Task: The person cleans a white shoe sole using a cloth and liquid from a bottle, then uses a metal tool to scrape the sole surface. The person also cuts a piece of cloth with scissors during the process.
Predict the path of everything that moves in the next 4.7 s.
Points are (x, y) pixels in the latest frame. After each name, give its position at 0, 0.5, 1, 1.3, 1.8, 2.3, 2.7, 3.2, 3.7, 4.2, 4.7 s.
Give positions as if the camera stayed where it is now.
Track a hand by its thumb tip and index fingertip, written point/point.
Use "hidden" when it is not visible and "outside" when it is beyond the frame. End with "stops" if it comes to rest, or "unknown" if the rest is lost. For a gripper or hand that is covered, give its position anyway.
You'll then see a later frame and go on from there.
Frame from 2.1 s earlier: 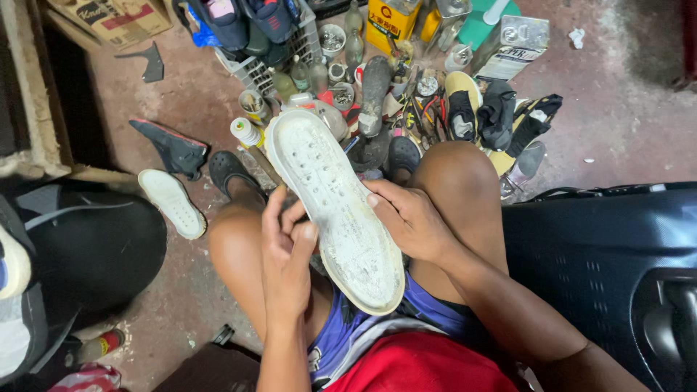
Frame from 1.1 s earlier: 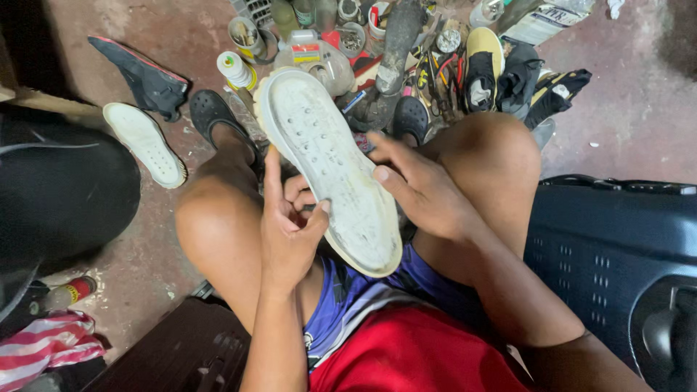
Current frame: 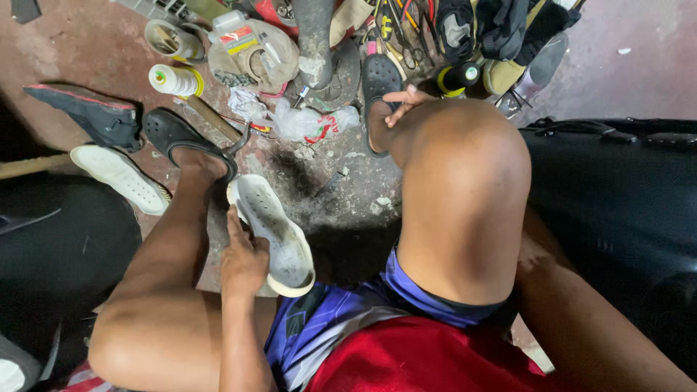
white shoe sole: (272, 234) (315, 197) stops
large metal scissors: (396, 38) (396, 38) (396, 38) (396, 38) (396, 38) (396, 38) (396, 38) (396, 38) (396, 38) (396, 38) (395, 58)
long thin metal strip: hidden hidden hidden hidden hidden hidden hidden hidden (227, 140) (201, 137) (170, 127)
left hand: (260, 241)/(227, 208) (308, 214)/(283, 193) (249, 143)/(237, 147) (234, 134)/(230, 144) (247, 137)/(232, 143) (252, 146)/(236, 154) (252, 143)/(239, 157) (255, 147)/(236, 162) (256, 148)/(235, 164) (240, 150)/(236, 162) (212, 133)/(213, 132)
right hand: (385, 105)/(384, 95) (373, 102)/(373, 103) (397, 120)/(392, 121) (407, 130)/(411, 132) (402, 76)/(410, 58) (397, 80)/(405, 65) (395, 81)/(404, 72) (394, 85)/(404, 79) (395, 84)/(405, 78) (394, 86)/(404, 82) (385, 75)/(399, 64)

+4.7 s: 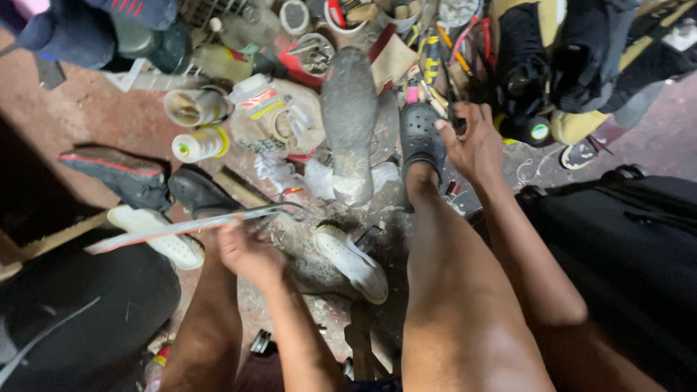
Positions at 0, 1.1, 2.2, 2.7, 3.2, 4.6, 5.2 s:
crumpled white cloth: (272, 171) (272, 171) (301, 168) (302, 187) (263, 230) outside outside
large metal scissors: (455, 103) hidden hidden (470, 123) (472, 147) outside outside
left hand: (237, 220)/(238, 220) (182, 195)/(213, 204) (298, 167)/(289, 172) (285, 183)/(281, 194) (258, 230)/(265, 229) outside outside
right hand: (441, 124)/(459, 106) outside (486, 142)/(485, 131) (463, 119)/(467, 118) (460, 146)/(464, 149) outside outside

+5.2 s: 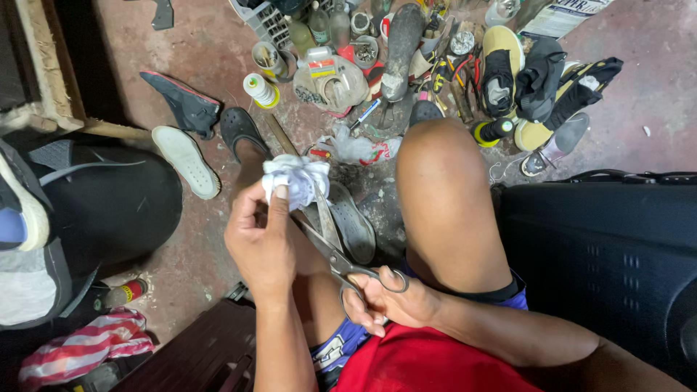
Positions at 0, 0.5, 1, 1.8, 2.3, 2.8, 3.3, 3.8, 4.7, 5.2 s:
crumpled white cloth: (295, 181) (301, 211) (323, 224) (320, 233) (319, 242) (316, 249) (318, 252) (328, 247) stops
large metal scissors: (339, 256) (333, 254) (335, 249) (332, 269) (328, 279) (320, 285) (324, 285) (329, 277) (326, 281) (332, 282)
left hand: (280, 189)/(280, 184) (265, 214)/(272, 208) (296, 224)/(301, 218) (299, 255)/(287, 248) (303, 272)/(284, 254) (302, 281)/(281, 261) (309, 288)/(288, 269) (302, 277)/(304, 276) (289, 275)/(294, 269) (306, 276)/(310, 276)
right hand: (394, 268)/(366, 309) (385, 281)/(360, 305) (389, 279)/(349, 302) (365, 302)/(369, 310) (354, 317)/(362, 313) (352, 328)/(363, 321) (353, 320)/(364, 320) (356, 316)/(361, 318) (352, 327)/(365, 316) (356, 330)/(366, 315)

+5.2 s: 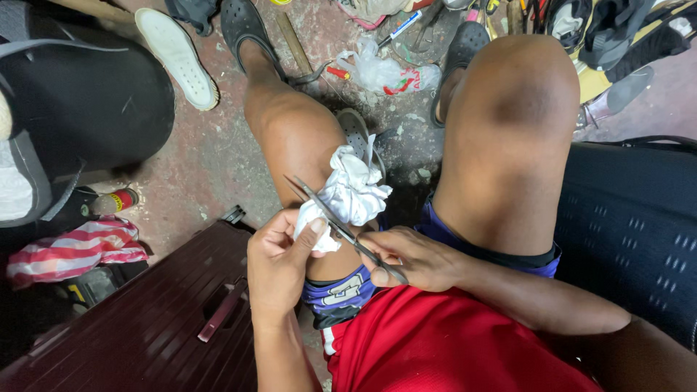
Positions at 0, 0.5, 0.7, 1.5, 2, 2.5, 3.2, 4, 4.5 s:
crumpled white cloth: (346, 194) (341, 194) (341, 193) (351, 188) (374, 198) (381, 198) (390, 198) (377, 198) (340, 147)
large metal scissors: (346, 231) (341, 231) (344, 232) (356, 220) (363, 224) (368, 214) (377, 206) (417, 211) outside
left hand: (318, 221)/(323, 223) (311, 215)/(316, 221) (313, 220)/(296, 205) (320, 209)/(325, 212) (329, 213)/(326, 193) (338, 198)/(344, 198) (353, 197)/(359, 200) (361, 179)/(370, 178) (317, 135)/(324, 144)
right hand: (370, 285)/(379, 269) (364, 278)/(389, 266) (368, 283)/(388, 266) (383, 275)/(385, 262) (423, 283)/(401, 276) (407, 264)/(405, 265) (420, 251)/(407, 258) (467, 231)/(437, 257) outside/(658, 139)

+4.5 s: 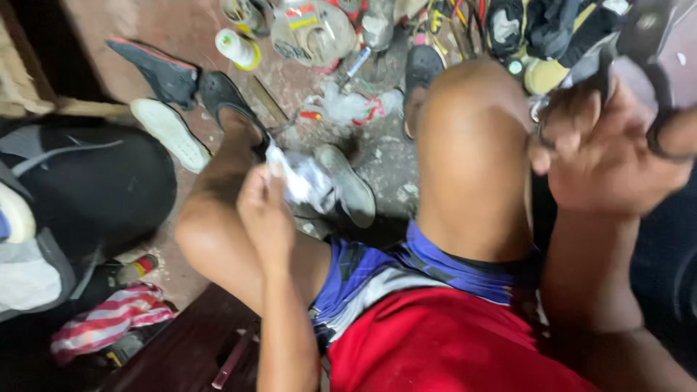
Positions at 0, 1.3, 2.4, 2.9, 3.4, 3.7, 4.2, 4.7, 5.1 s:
crumpled white cloth: (302, 180) (291, 72) stops
large metal scissors: (632, 65) (466, 40) hidden hidden hidden hidden hidden hidden hidden
small white cloth piece: hidden (390, 116) (422, 92) (418, 95) (417, 105) (419, 98) (419, 107) stops
left hand: (279, 173)/(288, 179) (389, 103)/(387, 107) (413, 90)/(412, 82) (421, 101)/(418, 94) (446, 57)/(424, 74) (257, 24)/(259, 42) outside outside outside
right hand: outside/(594, 133) (451, 63)/(470, 55) (425, 81)/(424, 76) (419, 97)/(414, 101) (415, 97)/(411, 102) (417, 90)/(413, 96) (416, 97)/(414, 103) (416, 100)/(410, 100) (419, 97)/(413, 92)

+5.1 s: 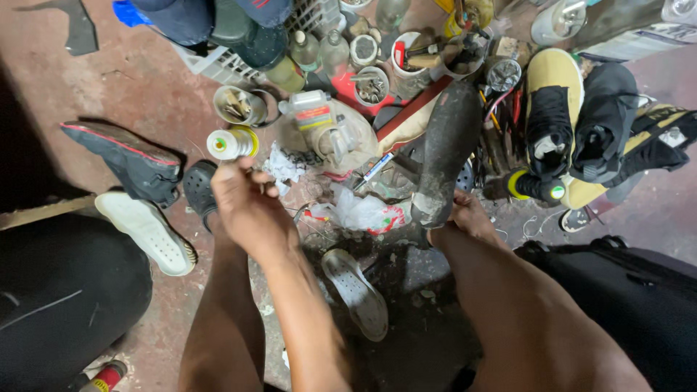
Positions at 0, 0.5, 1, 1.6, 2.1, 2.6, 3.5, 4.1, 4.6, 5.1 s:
clear glass bottle with green label: (306, 53) (306, 53) (312, 51) (289, 150) outside outside outside outside outside outside
small white cloth piece: (438, 205) (445, 204) (451, 202) (445, 207) outside outside hidden hidden hidden hidden
small red lighter: (316, 216) (316, 216) (316, 216) (316, 216) (316, 216) (316, 216) (316, 216) (316, 216) (316, 216) (315, 239)
left hand: (227, 171)/(236, 167) (310, 74)/(283, 44) (310, 51)/(296, 36) (259, 160)/(244, 154) outside outside outside outside outside outside
right hand: (435, 203)/(427, 196) (439, 193)/(430, 191) (447, 193)/(441, 195) (449, 200)/(441, 194) outside outside (309, 147)/(314, 125) (307, 155)/(290, 135) (319, 204)/(316, 196) (321, 239)/(328, 235)

